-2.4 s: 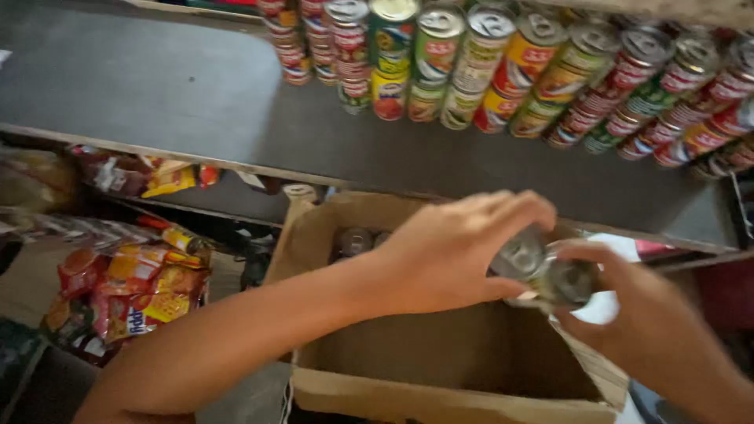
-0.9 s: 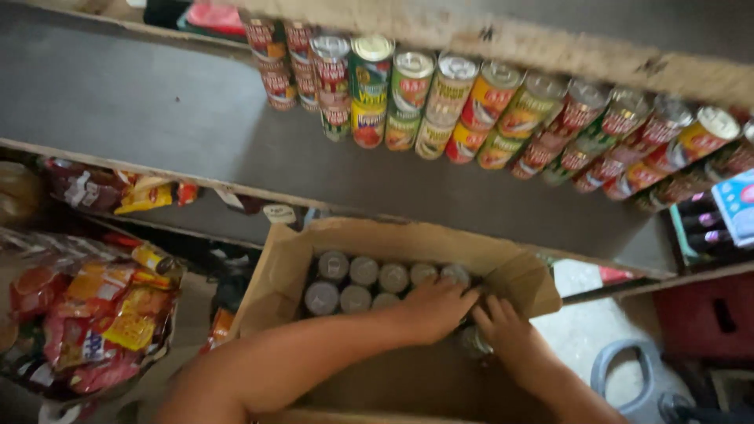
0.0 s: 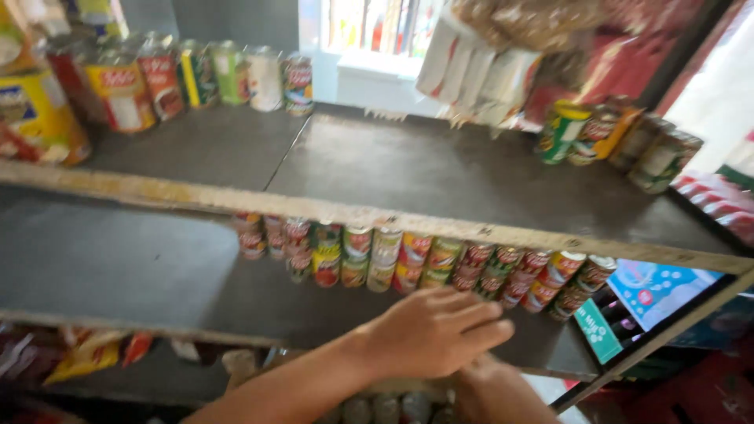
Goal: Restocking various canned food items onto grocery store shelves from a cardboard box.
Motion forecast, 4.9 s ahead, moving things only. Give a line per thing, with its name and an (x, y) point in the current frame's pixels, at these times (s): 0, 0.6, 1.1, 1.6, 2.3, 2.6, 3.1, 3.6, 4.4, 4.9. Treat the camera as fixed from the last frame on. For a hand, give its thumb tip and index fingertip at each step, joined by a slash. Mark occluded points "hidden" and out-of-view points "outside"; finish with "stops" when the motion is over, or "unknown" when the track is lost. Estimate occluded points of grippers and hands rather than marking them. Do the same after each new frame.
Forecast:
green can with yellow lid: (562, 131) (562, 131) (565, 132) (566, 133) (607, 91) (502, 154) (353, 362) outside hidden hidden
dark green sardine can with yellow stripe: (595, 133) (595, 133) (595, 133) (596, 126) (595, 124) (594, 123) (420, 305) outside outside hidden
left hand: (481, 351)/(503, 332) (607, 77)/(643, 36) (551, 131)/(567, 108) (559, 122)/(573, 107) (590, 121)/(607, 45) (504, 196)/(502, 105) (346, 410)/(344, 326) outside/(272, 423) outside outside
right hand: (463, 412)/(448, 379) (652, 119)/(667, 92) (600, 140)/(605, 92) (583, 135)/(606, 96) (584, 135)/(610, 103) (593, 131)/(652, 82) (443, 324)/(432, 252) outside/(300, 415) outside outside

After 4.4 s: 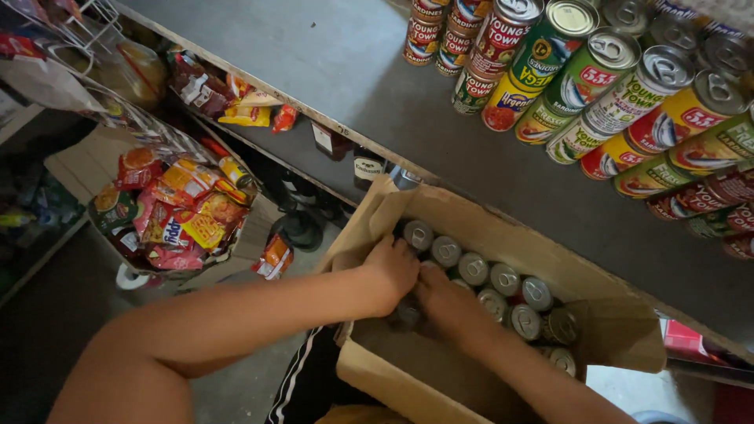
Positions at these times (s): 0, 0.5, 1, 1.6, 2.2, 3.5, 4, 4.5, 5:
dark green sardine can with yellow stripe: (409, 313) hidden hidden hidden hidden hidden hidden hidden (451, 382)
white-label can: outside outside outside outside outside outside outside hidden (618, 252)
dark Young's Town sardine can: outside outside outside outside outside outside outside outside (661, 288)
left hand: (390, 293)/(404, 266) (393, 284)/(403, 258) (416, 241)/(424, 193) unknown
right hand: (422, 325)/(410, 285) (423, 307)/(410, 277) (441, 247)/(426, 231) unknown

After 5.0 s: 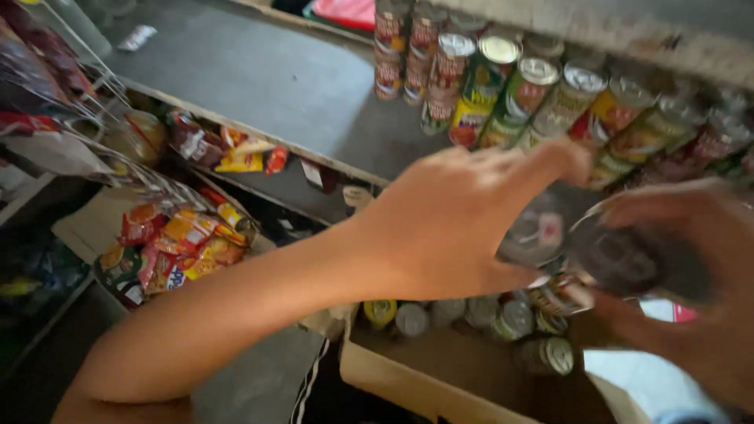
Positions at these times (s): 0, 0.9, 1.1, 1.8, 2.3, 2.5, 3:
white-label can: (534, 231) (454, 341) (449, 347) hidden hidden hidden hidden
dark Young's Town sardine can: (598, 266) (481, 345) (476, 345) (465, 348) hidden hidden hidden
left hand: (537, 273)/(581, 175) (446, 342)/(467, 320) (439, 345)/(462, 322) (448, 345)/(463, 316) (453, 241)/(452, 232) (431, 73)/(442, 35) outside
right hand: (626, 297)/(654, 230) (485, 374)/(471, 321) (486, 368)/(471, 321) (475, 355)/(463, 323) unknown

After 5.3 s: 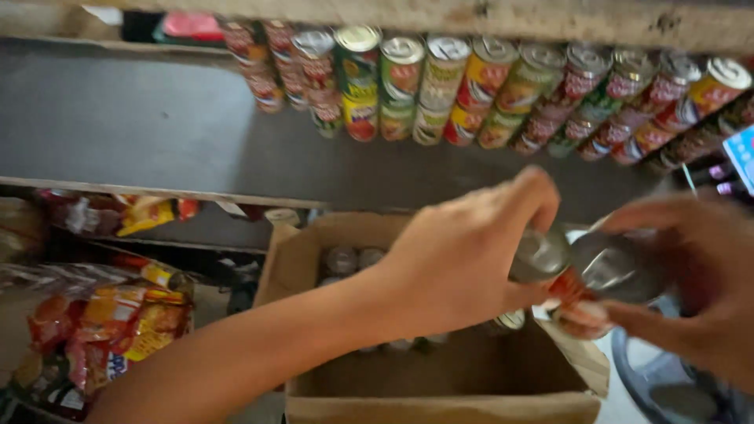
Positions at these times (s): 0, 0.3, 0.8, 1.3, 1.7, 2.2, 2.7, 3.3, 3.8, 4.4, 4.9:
green can with gold lid: (509, 318) (509, 318) (509, 318) (509, 318) (509, 318) (509, 318) (509, 318) (509, 318) (509, 318) (509, 318) (475, 296)
dark can with gold lid: (492, 273) (492, 273) (492, 273) (492, 273) (486, 273) (491, 269) (492, 255) (487, 266) (487, 260) (480, 262) (484, 257)
yellow and red 555 can: (540, 256) (512, 311) (477, 326) (469, 323) (463, 320) stops
red Uni-Pak squid can: hidden (544, 334) (500, 340) (501, 342) (506, 342) (501, 359) (497, 346) stops
left hand: (565, 298)/(535, 217) (519, 333)/(523, 283) (468, 332)/(492, 298) (470, 329)/(484, 309) (483, 373)/(490, 365) (483, 365)/(487, 357) (454, 291)/(446, 277) (443, 282)/(443, 274) (450, 294)/(444, 278) (444, 291)/(443, 283) (444, 280)/(443, 275)

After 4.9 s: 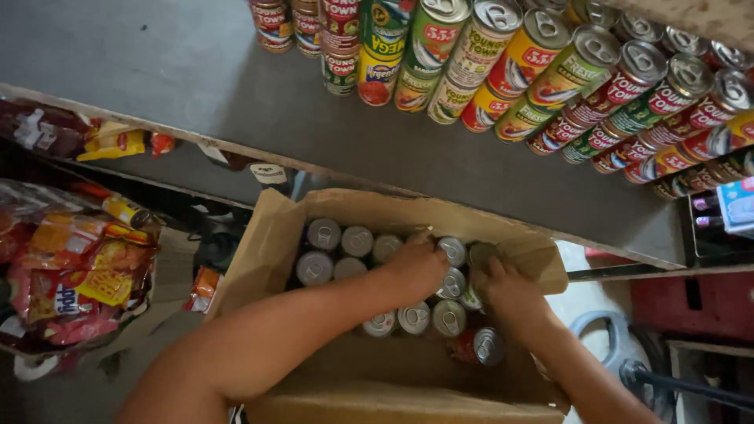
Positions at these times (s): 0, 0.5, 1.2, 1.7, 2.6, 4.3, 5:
red Uni-Pak squid can: (478, 346) (478, 346) (483, 324) hidden hidden (484, 341) (484, 341)
orange-label can: hidden hidden hidden outside outside (483, 207) (311, 336)
brownish-label can: hidden hidden hidden outside hidden hidden (350, 353)
left hand: (438, 270)/(438, 265) (434, 274)/(440, 268) (448, 325)/(467, 298) (517, 290)/(533, 273) unknown
right hand: (491, 299)/(475, 269) (494, 334)/(501, 310) (512, 324)/(509, 319) (544, 282)/(545, 266) outside unknown

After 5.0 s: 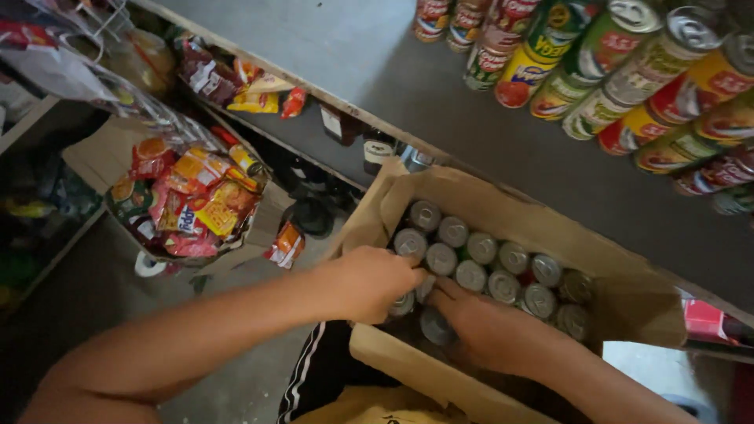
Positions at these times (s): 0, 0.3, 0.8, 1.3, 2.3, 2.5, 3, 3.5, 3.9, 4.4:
brownish-label can: (437, 324) (416, 330) hidden hidden hidden hidden hidden hidden hidden hidden
dark green and yellow can: outside outside outside outside outside outside hidden (667, 264) (509, 349) hidden
light green can: outside outside outside outside outside outside (680, 51) (692, 330) (546, 381) (513, 377)
left hand: (383, 304)/(411, 284) (391, 305)/(403, 285) (421, 271)/(415, 235) unknown
right hand: (455, 345)/(426, 293) (428, 328)/(411, 295) (489, 232)/(481, 208) unknown

